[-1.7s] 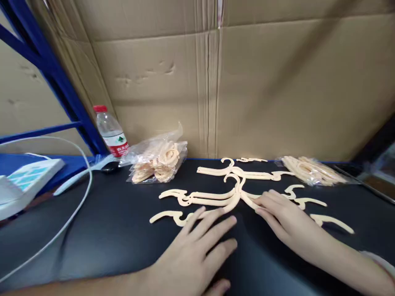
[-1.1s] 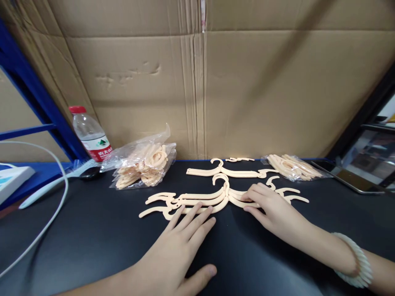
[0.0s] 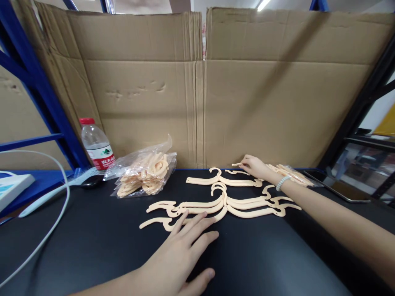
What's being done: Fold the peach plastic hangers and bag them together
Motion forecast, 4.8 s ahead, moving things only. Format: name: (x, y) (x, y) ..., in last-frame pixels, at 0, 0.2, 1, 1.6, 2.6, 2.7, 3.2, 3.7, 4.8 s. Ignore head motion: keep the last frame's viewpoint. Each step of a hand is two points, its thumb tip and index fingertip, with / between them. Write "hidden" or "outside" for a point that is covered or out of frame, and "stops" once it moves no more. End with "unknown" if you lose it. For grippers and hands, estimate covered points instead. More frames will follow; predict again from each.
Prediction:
peach plastic folding hanger: (219, 179) (219, 179) (219, 179) (219, 181) (247, 190) (247, 192) (243, 197) (243, 204) (225, 207)
small peach hanger end piece: (241, 165) (236, 165) (204, 218) (175, 204) (170, 188) (173, 188) (177, 190) (172, 193) (153, 239)
left hand: (205, 272)/(223, 238) (208, 261)/(223, 238) (209, 227)/(213, 217) (195, 207)/(190, 208) (186, 197)/(183, 200) (188, 200)/(185, 204) (191, 205)/(188, 210) (190, 208)/(180, 214) (211, 284)/(227, 243)
right hand: (239, 164)/(242, 169) (234, 166)/(234, 169) (207, 217)/(209, 223) (231, 182)/(230, 183) (256, 196)/(251, 197) (257, 198)/(252, 199) (258, 200)/(251, 201) (256, 209)/(249, 211) (244, 222)/(235, 222)

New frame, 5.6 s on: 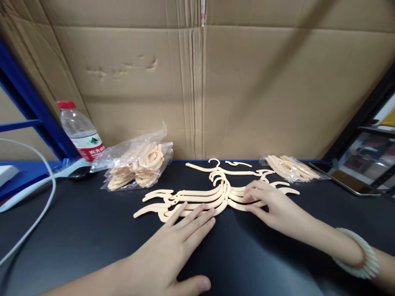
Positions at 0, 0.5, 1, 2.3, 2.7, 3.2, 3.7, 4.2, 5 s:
peach plastic folding hanger: (217, 169) (217, 169) (217, 169) (217, 158) (245, 165) (253, 186) (255, 191) (252, 193) (250, 203)
small peach hanger end piece: (154, 210) (149, 216) (148, 217) hidden hidden hidden hidden hidden hidden
small peach hanger end piece: (238, 164) (236, 164) (235, 165) (171, 193) (158, 194) (156, 195) (154, 196) (156, 195) (159, 194)
left hand: (208, 287)/(219, 221) (203, 279)/(218, 221) (197, 261)/(217, 225) (191, 207)/(184, 207) (186, 204)/(184, 199) (182, 206)/(175, 211) (179, 213)/(174, 214) (182, 213)/(172, 212) (179, 218)/(169, 212)
right hand: (249, 201)/(246, 204) (238, 163)/(239, 163) (241, 164)/(236, 165) (230, 164)/(231, 165) (257, 177)/(252, 174) (265, 191)/(258, 190) (267, 194)/(260, 195) (264, 197)/(258, 197) (262, 206)/(254, 207)

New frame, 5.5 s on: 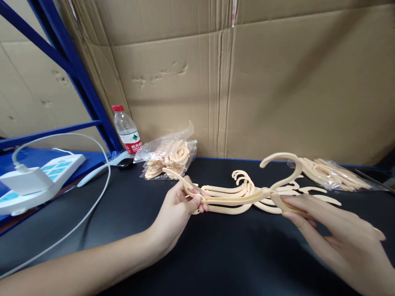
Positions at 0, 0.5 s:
peach plastic folding hanger: (267, 193) (265, 179)
small peach hanger end piece: (185, 183) (187, 203)
left hand: (208, 199)/(196, 196) (242, 265)/(236, 266)
right hand: (292, 213)/(282, 201) (287, 199)/(276, 192)

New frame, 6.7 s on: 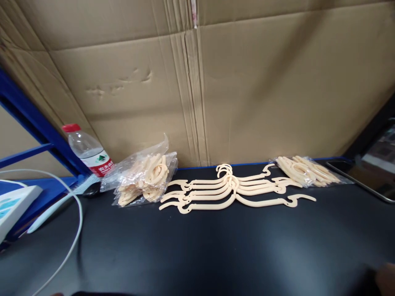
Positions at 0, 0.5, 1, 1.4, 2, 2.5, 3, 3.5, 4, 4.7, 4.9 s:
peach plastic folding hanger: (235, 193) (235, 193) (235, 193) (236, 195) (236, 195) (234, 189) (227, 184) (227, 184) (224, 202) (231, 253) (220, 257)

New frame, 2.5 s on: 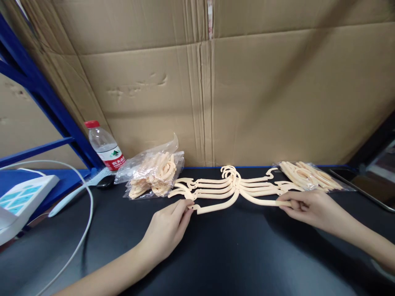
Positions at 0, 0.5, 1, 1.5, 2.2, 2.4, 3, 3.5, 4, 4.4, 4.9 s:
peach plastic folding hanger: (238, 189) (232, 184) (233, 183) (230, 199) (236, 244) (226, 247) (228, 244) (234, 242) (233, 228) (229, 231) (229, 231)
left hand: (190, 210)/(195, 206) (193, 213)/(198, 208) (193, 205)/(193, 191) (190, 201)/(188, 198) (214, 214)/(211, 222) (214, 212)/(213, 217) (216, 214)/(216, 211) (220, 284)/(234, 241) (222, 274)/(234, 227) (212, 249)/(223, 217) (208, 239)/(216, 218)
right hand: (282, 207)/(277, 206) (279, 202)/(271, 196) (282, 196)/(273, 190) (277, 200)/(277, 191) (249, 230)/(249, 231) (249, 246)/(231, 236) (245, 260)/(226, 224) (255, 257)/(234, 243) (252, 248)/(232, 235) (270, 200)/(260, 193) (265, 200)/(264, 202)

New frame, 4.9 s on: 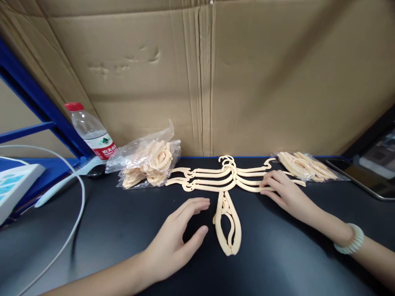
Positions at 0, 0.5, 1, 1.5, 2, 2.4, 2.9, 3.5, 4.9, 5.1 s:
peach plastic folding hanger: (236, 182) (249, 167) (241, 177) (229, 180) (226, 177) (226, 179) (240, 234) (233, 241) (255, 209) (248, 212)
peach plastic folding hanger: (227, 224) (227, 224) (227, 224) (227, 224) (227, 224) (227, 224) (227, 224) (227, 224) (228, 216) (226, 215)
left hand: (205, 228)/(213, 208) (196, 208)/(197, 204) (198, 214)/(190, 179) (198, 201)/(203, 202) (196, 199)/(201, 203) (196, 196)/(197, 198) (209, 202)/(209, 210) (219, 219)/(214, 213) outside/(256, 247) (222, 276)/(249, 246)
right hand: (262, 189)/(261, 191) (274, 180)/(270, 174) (270, 191)/(262, 187) (269, 192)/(261, 189) (282, 191)/(263, 182) (268, 190)/(263, 179) (260, 201)/(256, 200) (251, 259)/(228, 234) (258, 212)/(246, 197) (256, 221)/(241, 203)

